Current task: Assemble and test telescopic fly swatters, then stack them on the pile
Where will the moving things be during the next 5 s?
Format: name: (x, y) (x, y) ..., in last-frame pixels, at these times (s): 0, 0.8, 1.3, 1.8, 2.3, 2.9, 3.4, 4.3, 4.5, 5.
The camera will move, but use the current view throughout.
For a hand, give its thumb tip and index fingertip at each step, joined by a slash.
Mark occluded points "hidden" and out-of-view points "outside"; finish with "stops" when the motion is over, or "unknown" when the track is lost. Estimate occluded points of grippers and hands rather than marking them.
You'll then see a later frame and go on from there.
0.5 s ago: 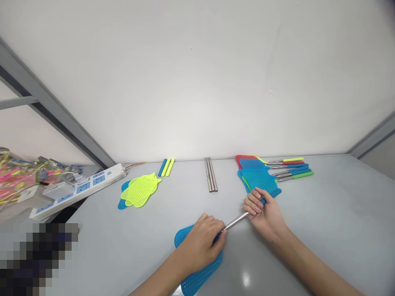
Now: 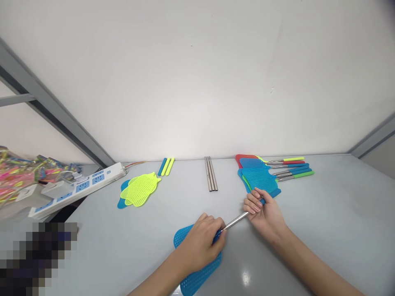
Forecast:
blue telescopic fly swatter: (223, 230) (223, 229) (223, 229) (223, 229) (223, 228) (222, 228) (223, 229) (227, 230) (227, 231) (229, 235)
left hand: (225, 231)/(224, 238) (225, 231)/(224, 236) (225, 231)/(224, 238) (226, 231)/(224, 239) (226, 231)/(223, 240) (226, 231)/(221, 241) (226, 230)/(222, 240) (226, 233)/(221, 247) (227, 235)/(223, 248) (230, 238)/(227, 251)
right hand: (256, 189)/(261, 198) (255, 189)/(260, 198) (254, 190)/(259, 198) (254, 191)/(258, 199) (254, 191)/(259, 199) (253, 191)/(258, 199) (252, 191)/(258, 200) (260, 197)/(261, 211) (260, 199)/(261, 213) (256, 203)/(257, 218)

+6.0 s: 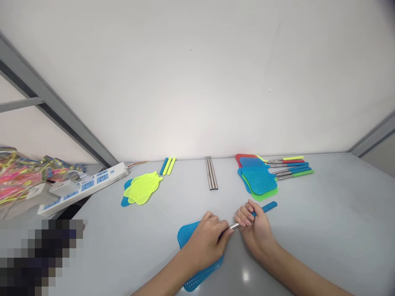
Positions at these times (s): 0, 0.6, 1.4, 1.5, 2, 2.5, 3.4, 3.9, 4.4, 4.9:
blue telescopic fly swatter: (229, 228) (236, 208) (236, 215) (236, 216) (235, 212) (233, 209) (229, 205) stops
left hand: (231, 230)/(227, 240) (206, 198)/(201, 186) (213, 208)/(217, 208) (213, 208)/(218, 208) (212, 205)/(219, 205) (208, 201)/(217, 201) (204, 196)/(213, 195) stops
right hand: (249, 200)/(253, 213) (263, 190)/(269, 200) (265, 195)/(269, 207) (266, 195)/(269, 207) (264, 192)/(269, 204) (262, 189)/(266, 201) (256, 190)/(255, 198) (255, 189)/(252, 197) stops

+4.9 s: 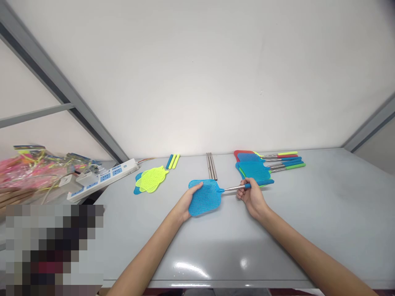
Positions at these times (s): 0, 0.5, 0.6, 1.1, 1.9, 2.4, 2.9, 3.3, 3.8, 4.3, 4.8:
blue telescopic fly swatter: (224, 190) (224, 190) (223, 189) (223, 190) (224, 189) (222, 190) (218, 191) (218, 192) (221, 190) (245, 169) (272, 168)
right hand: (246, 178)/(244, 184) (245, 178)/(244, 185) (245, 178)/(244, 184) (244, 179)/(244, 184) (244, 179)/(244, 184) (243, 179)/(242, 184) (235, 183)/(237, 198) (235, 183)/(235, 199) (229, 184)/(225, 191) (249, 167)/(245, 169) (273, 166)/(273, 168)

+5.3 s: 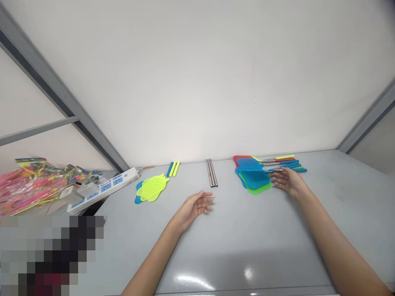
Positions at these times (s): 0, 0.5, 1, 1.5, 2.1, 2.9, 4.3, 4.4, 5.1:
neon yellow swatter head: (153, 187) (153, 187) (153, 187) (153, 187) (153, 187) (153, 187) (153, 178) (149, 177) (158, 175)
left hand: (203, 193)/(212, 195) (203, 193)/(212, 195) (203, 193)/(213, 195) (203, 193)/(213, 195) (203, 193)/(212, 195) (202, 193)/(212, 195) (153, 187)/(153, 177) (149, 187)/(150, 176) (157, 190)/(165, 174)
right hand: (280, 169)/(278, 171) (282, 168)/(281, 169) (279, 169)/(280, 168) (275, 171)/(278, 172) (271, 171)/(277, 169) (280, 167)/(283, 166) (235, 185)/(231, 189) stops

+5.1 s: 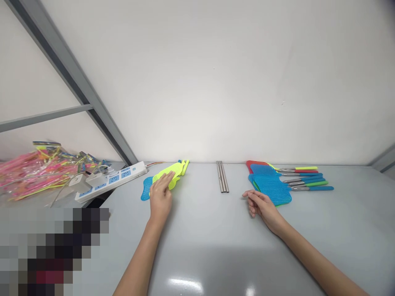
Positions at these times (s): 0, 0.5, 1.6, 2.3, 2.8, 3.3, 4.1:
neon yellow swatter head: (168, 173) (166, 180) (164, 174) (195, 182) (198, 190) (199, 198) (199, 197)
left hand: (165, 189)/(175, 173) (164, 189)/(172, 179) (169, 183)/(168, 173) (194, 192)/(197, 182) (198, 197)/(200, 192) (207, 212)/(200, 185) (204, 204)/(200, 185)
right hand: (249, 193)/(245, 196) (249, 193)/(245, 197) (227, 188)/(226, 179) (232, 185)/(230, 179) (232, 185)/(230, 179) (234, 184)/(230, 179) (238, 176)/(236, 175)

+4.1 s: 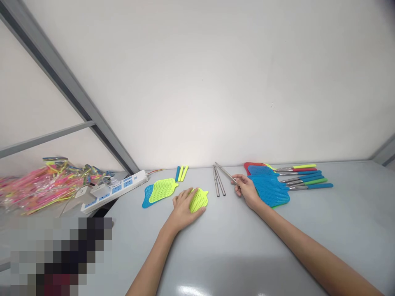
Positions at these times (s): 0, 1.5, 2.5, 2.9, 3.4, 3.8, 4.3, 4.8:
neon yellow swatter head: (196, 201) (197, 201) (201, 207) (213, 215) (214, 219) stops
metal telescopic rod: (227, 174) (221, 173) (234, 197) (236, 176) (239, 176) (241, 174) (239, 177) (237, 178)
left hand: (202, 207)/(199, 189) (204, 208)/(201, 188) (209, 211)/(204, 189) (220, 223)/(219, 194) (223, 228)/(221, 195) (223, 226)/(221, 195) (222, 225)/(223, 196) (220, 222)/(220, 196)
right hand: (235, 178)/(234, 177) (237, 178)/(236, 173) (239, 173)/(235, 173) (247, 156)/(245, 160) (257, 148)/(251, 153) (259, 147)/(254, 152) (253, 152)/(249, 156) (251, 155)/(248, 160)

